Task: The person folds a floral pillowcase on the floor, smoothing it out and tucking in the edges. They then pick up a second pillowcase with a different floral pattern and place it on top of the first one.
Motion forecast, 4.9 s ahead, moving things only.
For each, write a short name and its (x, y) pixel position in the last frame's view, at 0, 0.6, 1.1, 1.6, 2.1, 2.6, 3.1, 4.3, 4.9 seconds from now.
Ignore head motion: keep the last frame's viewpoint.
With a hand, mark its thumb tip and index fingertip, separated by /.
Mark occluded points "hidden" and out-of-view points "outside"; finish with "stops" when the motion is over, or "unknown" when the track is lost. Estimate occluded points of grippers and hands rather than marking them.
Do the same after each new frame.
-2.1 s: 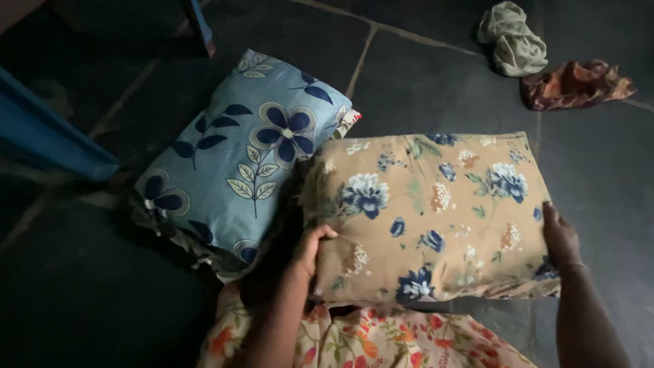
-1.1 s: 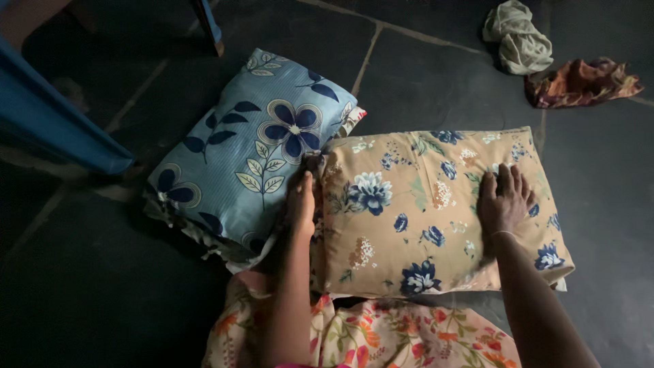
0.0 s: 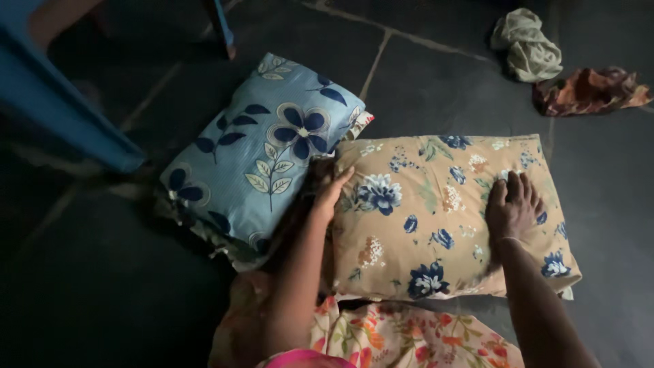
beige pillow with blue flowers: (448, 216) (452, 222) (454, 223) (456, 226) (464, 223) (461, 223) (474, 202) (522, 284) (522, 284)
left hand: (350, 172)/(345, 165) (364, 246)/(364, 249) (377, 266)/(388, 258) (404, 207)/(377, 169) (387, 204)/(355, 176) (357, 213)/(334, 208) (387, 189)/(367, 177) (222, 189)/(227, 190) (241, 189)/(248, 188)
right hand: (500, 182)/(511, 173) (498, 184)/(508, 174) (497, 185)/(507, 174) (497, 185)/(507, 175) (498, 187)/(511, 174) (494, 195)/(517, 184) (515, 173)/(538, 168) (470, 174)/(492, 163) (470, 174)/(491, 163)

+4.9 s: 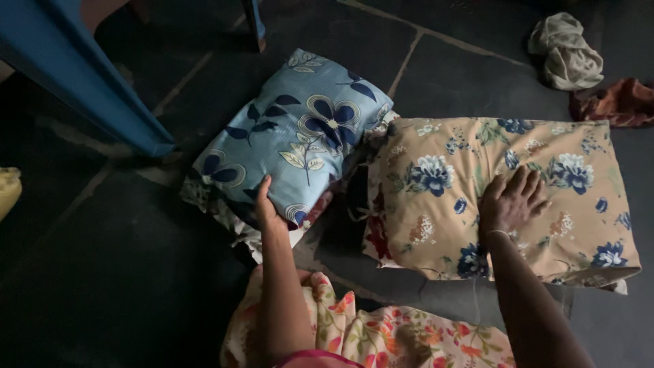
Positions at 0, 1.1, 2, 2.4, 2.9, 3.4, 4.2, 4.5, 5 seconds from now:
light blue pillow with navy flowers: (293, 141) (586, 97) (515, 185) (516, 188) (514, 188) stops
left hand: (268, 177)/(273, 177) (440, 126)/(456, 116) (413, 197)/(412, 200) (375, 186)/(353, 166) (397, 132)/(390, 136) (365, 130)/(364, 135) (372, 123)/(376, 128) (354, 118)/(356, 121) (370, 152)/(369, 148)
right hand: (502, 176)/(525, 166) outside/(608, 204) (630, 240)/outside (533, 156)/(568, 138) (531, 167)/(563, 151) stops

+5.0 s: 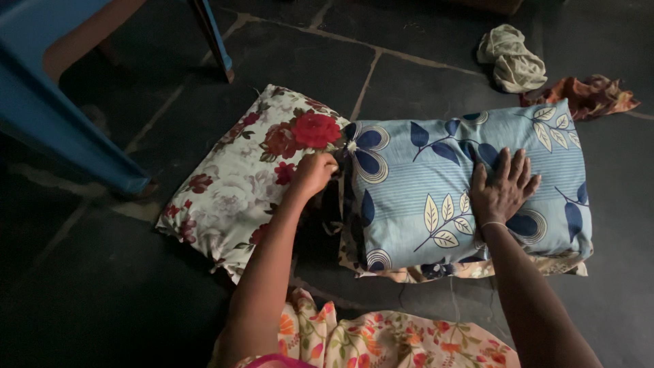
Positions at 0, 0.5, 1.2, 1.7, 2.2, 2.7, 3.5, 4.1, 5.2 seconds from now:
left hand: (336, 165)/(334, 162) (333, 148)/(336, 143) (334, 156)/(335, 152) (339, 155)/(334, 149) (336, 157)/(337, 155) (334, 157)/(336, 154) (336, 151)/(337, 151) (338, 155)/(335, 152) (334, 148)/(336, 145)

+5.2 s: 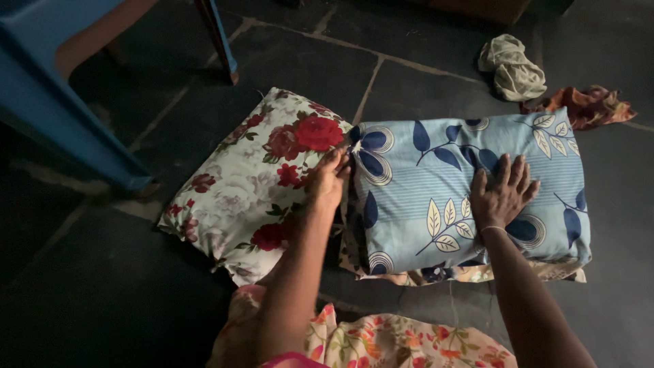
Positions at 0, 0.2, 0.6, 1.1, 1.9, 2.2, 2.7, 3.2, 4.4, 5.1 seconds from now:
white pillow with red roses: (260, 184) (260, 184) (260, 184) (260, 184) (260, 184) (266, 182) (214, 170) (305, 105) (485, 111) (480, 186)
left hand: (337, 152)/(340, 149) (341, 144)/(341, 144) (340, 156)/(339, 152) (342, 167)/(342, 167) (224, 229)/(204, 249) (236, 220)/(241, 218) (230, 178)/(229, 173) (290, 147)/(280, 127) (390, 79)/(401, 86) (362, 158)/(357, 162)
right hand: (480, 171)/(507, 154) (481, 170)/(507, 154) (480, 171)/(507, 158) (380, 169)/(389, 148) (389, 172)/(389, 161) (386, 173)/(385, 161) (386, 170)/(387, 162) (384, 179)/(398, 150) (464, 164)/(493, 133) (560, 250)/(566, 213)

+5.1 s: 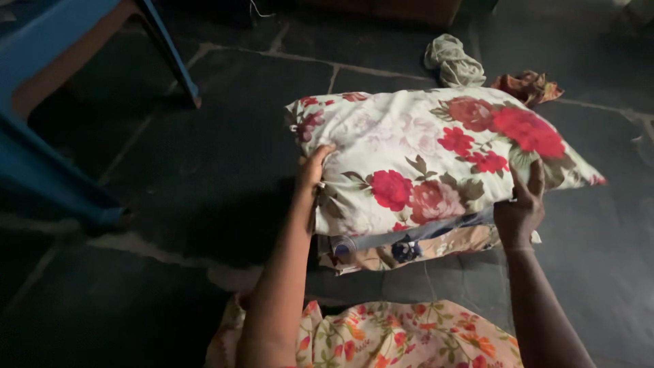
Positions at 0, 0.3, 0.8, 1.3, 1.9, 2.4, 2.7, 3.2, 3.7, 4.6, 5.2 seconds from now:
left hand: (329, 149)/(326, 155) (328, 173)/(325, 175) (319, 177)/(311, 177) (307, 190)/(305, 187) (314, 201)/(319, 191) (309, 218)/(313, 213) (286, 206)/(281, 198) (326, 209)/(331, 203) (302, 198)/(296, 183) (313, 177)/(314, 173) (264, 157)/(274, 157)
right hand: (510, 201)/(508, 167) (496, 215)/(496, 185) (442, 132)/(456, 113) (445, 141)/(461, 120) (394, 129)/(402, 117) (399, 131)/(403, 121) stops

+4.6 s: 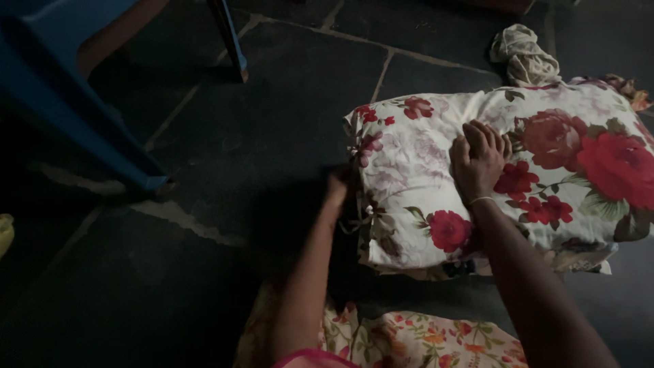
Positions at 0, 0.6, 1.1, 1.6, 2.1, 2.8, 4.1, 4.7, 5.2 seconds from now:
white pillow with red roses: (504, 174) (504, 174) (504, 174) (504, 174) (504, 174) (504, 174) (496, 162) (475, 164) (475, 166)
left hand: (351, 170)/(353, 165) (313, 151)/(323, 151) (346, 168)/(338, 149) (342, 161)/(339, 159) (306, 185)/(306, 181) (349, 164)/(353, 162) (354, 167)/(354, 171) (324, 156)/(311, 145) (353, 182)/(356, 164)
right hand: (461, 138)/(465, 128) (461, 136)/(465, 125) (461, 134)/(466, 124) (461, 134)/(466, 124) (460, 134)/(464, 124) (461, 137)/(465, 126) (480, 153)/(488, 134) (346, 154)/(345, 151) (352, 135)/(346, 141)

